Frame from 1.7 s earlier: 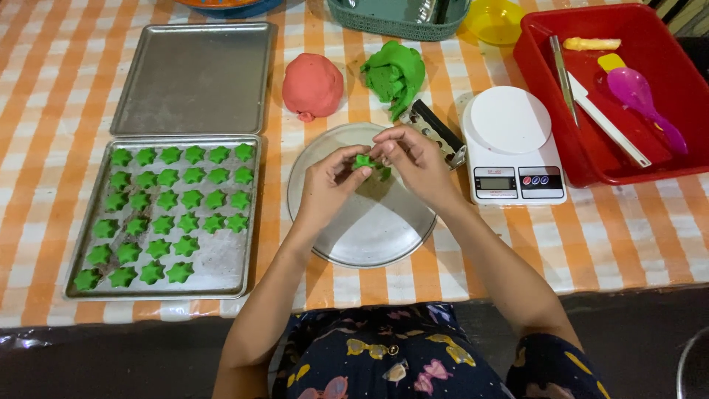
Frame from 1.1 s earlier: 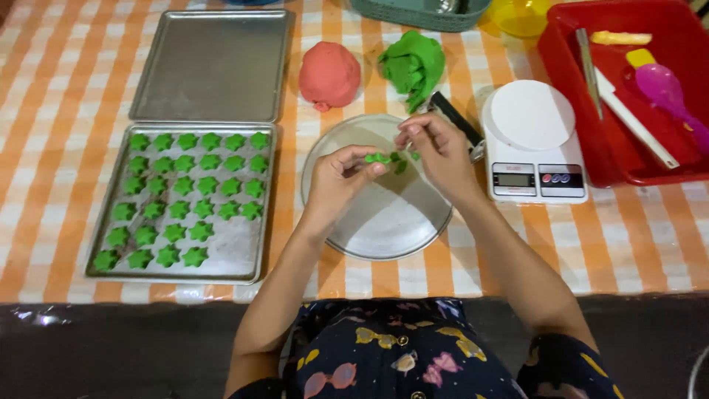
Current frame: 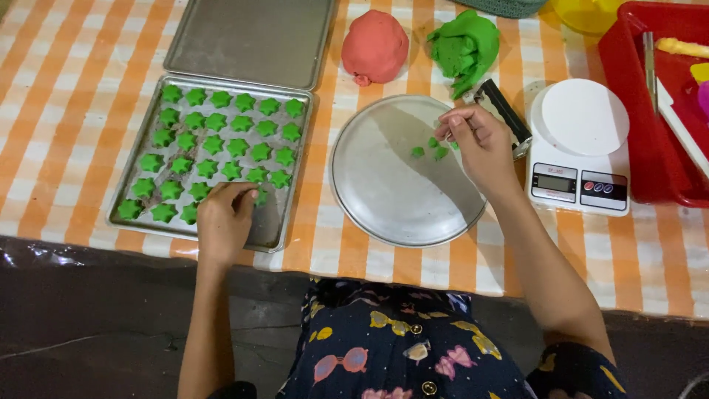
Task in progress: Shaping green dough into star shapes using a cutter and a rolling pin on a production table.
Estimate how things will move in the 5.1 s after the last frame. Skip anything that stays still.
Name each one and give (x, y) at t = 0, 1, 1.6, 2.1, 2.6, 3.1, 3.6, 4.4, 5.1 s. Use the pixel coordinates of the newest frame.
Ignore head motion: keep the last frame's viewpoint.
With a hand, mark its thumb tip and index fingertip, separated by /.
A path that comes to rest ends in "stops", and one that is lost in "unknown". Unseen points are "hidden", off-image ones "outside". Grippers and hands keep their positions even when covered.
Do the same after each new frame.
white spatula: (680, 127) (680, 127) (680, 127) (680, 127) (680, 127) (679, 121) (693, 112) outside (619, 24)
green dough portion: hidden hidden hidden hidden hidden hidden hidden (464, 4) (467, 41)
green dough scraps: (434, 149) (434, 149) (424, 153) (438, 139) (442, 144) (439, 149) (438, 132) hidden hidden
left hand: (252, 193)/(255, 187) (261, 203)/(257, 188) (385, 153)/(393, 141) (423, 141)/(438, 123) (449, 157)/(450, 137) (425, 165)/(453, 148) (433, 137)/(431, 143) (458, 14)/outside (464, 85)/(480, 76)
right hand: (452, 117)/(440, 120) (453, 118)/(442, 122) (421, 161)/(423, 128) (458, 140)/(450, 123) (566, 110)/(559, 86) (684, 167)/(684, 162) (695, 157)/outside outside (599, 110)/(616, 59)

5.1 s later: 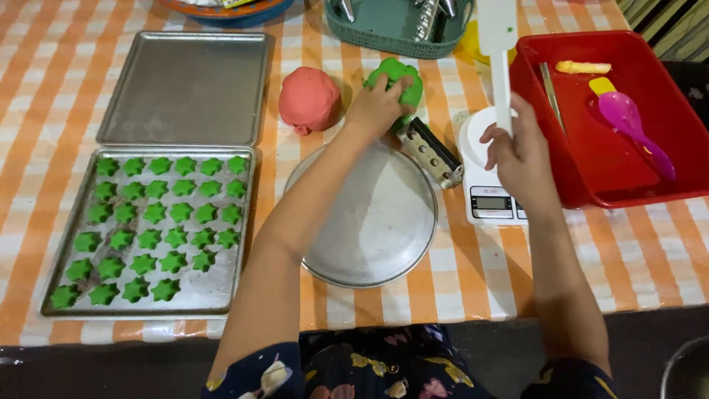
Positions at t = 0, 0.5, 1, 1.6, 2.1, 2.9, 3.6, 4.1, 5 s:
white spatula: (500, 61) (465, 94) (405, 118) (409, 145) (645, 97) (611, 114) (599, 116) (579, 137) (590, 130)
green dough portion: (390, 80) (382, 110) (375, 117) (382, 69) (524, 118) (513, 130) (513, 130) (517, 129) (483, 121)
left hand: (395, 118)/(407, 109) (393, 133)/(384, 120) (375, 132)/(366, 99) (386, 71)/(377, 59) (539, 124)/(533, 104) (509, 212)/(512, 216) (502, 197)/(514, 209) (517, 165)/(502, 114) (489, 133)/(476, 115)
right hand: (503, 133)/(505, 89) (487, 154)/(475, 131) (448, 170)/(427, 134) (461, 186)/(423, 146) (639, 144)/(652, 112) (616, 156)/(605, 131) (609, 159)/(609, 128) (604, 152)/(597, 144) (499, 98)/(471, 96)

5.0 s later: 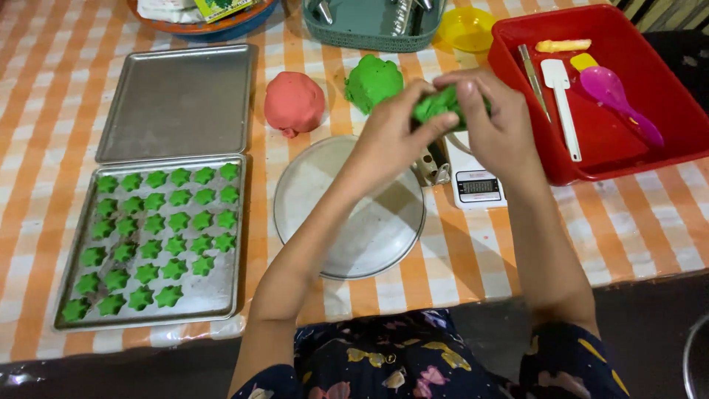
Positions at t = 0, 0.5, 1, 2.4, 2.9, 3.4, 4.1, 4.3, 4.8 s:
white spatula: (563, 107) (563, 107) (563, 107) (563, 107) (563, 107) (559, 105) (549, 53) (437, 72) (422, 105)
green dough portion: (443, 106) (416, 135) (348, 119) (491, 118) (501, 122) stops
left hand: (457, 118)/(446, 103) (389, 74)/(425, 112) (297, 51)/(336, 92) (458, 137)/(458, 89) (429, 116)/(427, 72) (426, 121)/(428, 83) (373, 96)/(363, 90) (377, 124)/(360, 124) (371, 121)/(378, 127)
right hand: (459, 84)/(437, 84) (473, 119)/(468, 64) (548, 213)/(526, 184) (492, 128)/(500, 100) (594, 119)/(598, 128) (566, 147)/(576, 140) (578, 94)/(572, 85) (506, 127)/(484, 99) (488, 113)/(459, 109)

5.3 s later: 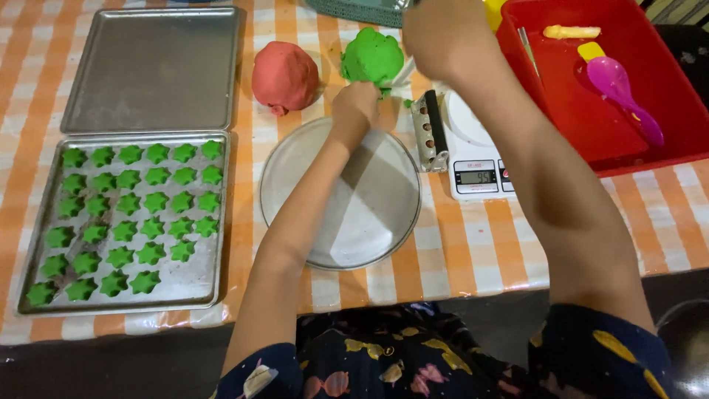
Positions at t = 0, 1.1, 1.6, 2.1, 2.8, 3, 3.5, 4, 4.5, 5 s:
white spatula: (407, 69) outside (685, 29) (696, 49) (605, 45) (609, 38) (596, 40) (593, 40) stops
small green dough piece: (382, 92) (464, 63) (488, 93) (488, 93) (488, 93) (485, 105) (489, 98) (487, 105) stops
left hand: (363, 106)/(367, 115) (464, 68)/(465, 64) (473, 54)/(481, 55) (321, 5)/(322, 31) (421, 45)/(426, 50) (470, 93)/(479, 101) (457, 96)/(473, 96) (465, 96)/(470, 95) (356, 53)/(366, 64) (421, 38)/(423, 47)
right hand: (447, 43)/(438, 61) (619, 36)/(607, 23) (664, 70)/(661, 51) (665, 86)/(654, 76) (619, 87)/(605, 97) (612, 85)/(607, 70) (593, 88)/(591, 74) stops

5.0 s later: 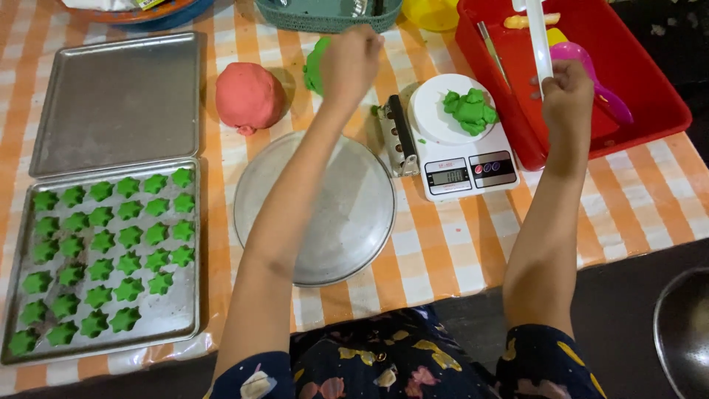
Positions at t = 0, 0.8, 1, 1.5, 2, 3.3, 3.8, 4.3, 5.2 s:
white spatula: (537, 28) (524, 47) (524, 72) (470, 59) stops
green dough portion: (471, 111) (481, 105) (426, 75) (295, 106) (266, 140) (250, 152) (255, 114) (285, 148) (276, 145)
left hand: (375, 42)/(379, 50) (476, 109)/(481, 89) (432, 75)/(442, 43) (273, 51)/(290, 71) (260, 64)/(291, 60) (170, 73)/(227, 8) (280, 77)/(285, 67) (264, 89)/(293, 128) (203, 62)/(274, 121)
right hand: (546, 75)/(545, 65) (562, 99)/(553, 80) (557, 115)/(552, 117) (383, 87)/(372, 50) (273, 122)/(276, 146) (250, 124)/(266, 139) (327, 78)/(305, 104) (322, 32)/(301, 84) (384, 76)/(316, 131)

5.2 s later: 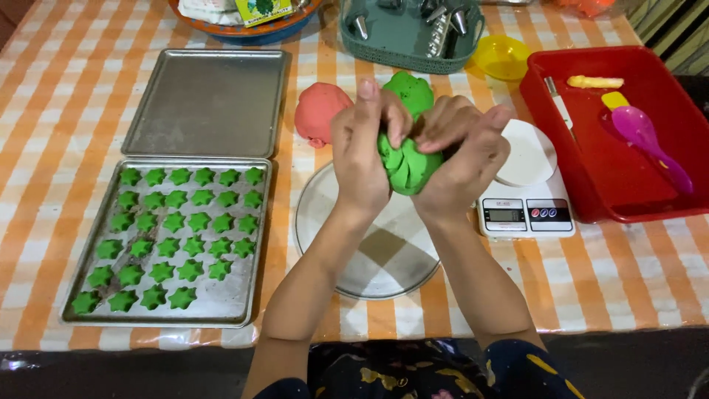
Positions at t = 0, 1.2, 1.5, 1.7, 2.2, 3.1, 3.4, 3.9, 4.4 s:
green dough portion: (409, 162) (436, 152) (425, 149) (424, 128) (437, 166) (425, 138) (413, 134) (416, 112) (430, 195)
left hand: (357, 86)/(395, 142) (468, 153)/(430, 123) (420, 100)/(413, 122) (392, 85)/(415, 94) (407, 109)/(430, 144) (462, 129)/(450, 69) (412, 89)/(434, 97) (417, 114)/(429, 58) (430, 224)/(416, 86)
right hand: (512, 118)/(429, 156) (507, 103)/(445, 140) (517, 92)/(455, 99) (450, 142)/(430, 115) (520, 84)/(453, 139) (467, 123)/(463, 76) (497, 89)/(486, 74) (433, 110)/(429, 107) (403, 182)/(431, 202)

